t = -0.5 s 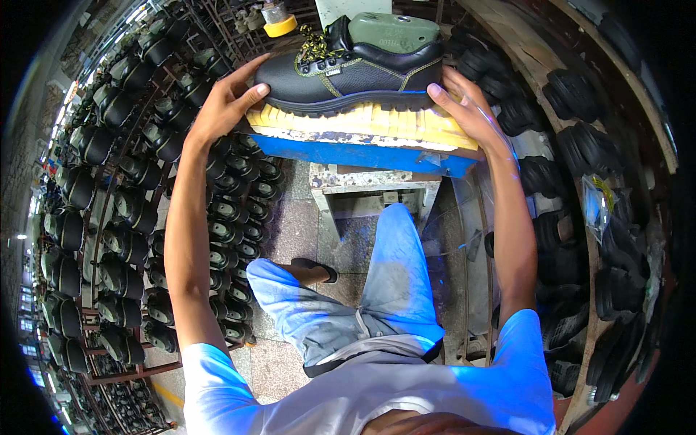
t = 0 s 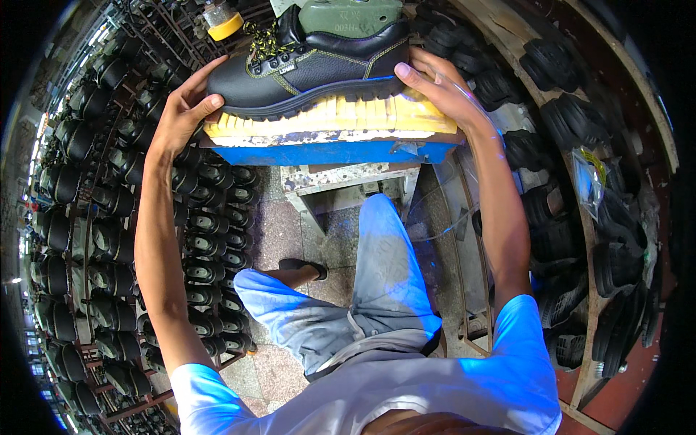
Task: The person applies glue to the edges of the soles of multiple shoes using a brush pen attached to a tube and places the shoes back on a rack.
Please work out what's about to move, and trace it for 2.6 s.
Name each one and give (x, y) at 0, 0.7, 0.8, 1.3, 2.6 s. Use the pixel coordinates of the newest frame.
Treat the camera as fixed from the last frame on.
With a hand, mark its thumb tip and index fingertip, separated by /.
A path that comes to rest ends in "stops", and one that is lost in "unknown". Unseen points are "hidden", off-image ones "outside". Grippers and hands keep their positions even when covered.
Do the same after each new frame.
black safety shoe on green last: (310, 67) (309, 70) (307, 71) (311, 117) (304, 88)
yellow and blue rotating shoe platform: (332, 128) (332, 128) (331, 129) (311, 162) (311, 131)
glue brush pen with tube: hidden (441, 85) (442, 99) (445, 159) (396, 108)
left hand: (225, 98)/(226, 61) (225, 98)/(223, 64) (223, 104)/(218, 71) (348, 230)/(355, 210) (242, 150)/(222, 143)
right hand: (394, 69)/(392, 56) (396, 69)/(394, 56) (439, 60)/(425, 42) (459, 167)/(443, 157) (387, 96)/(367, 88)

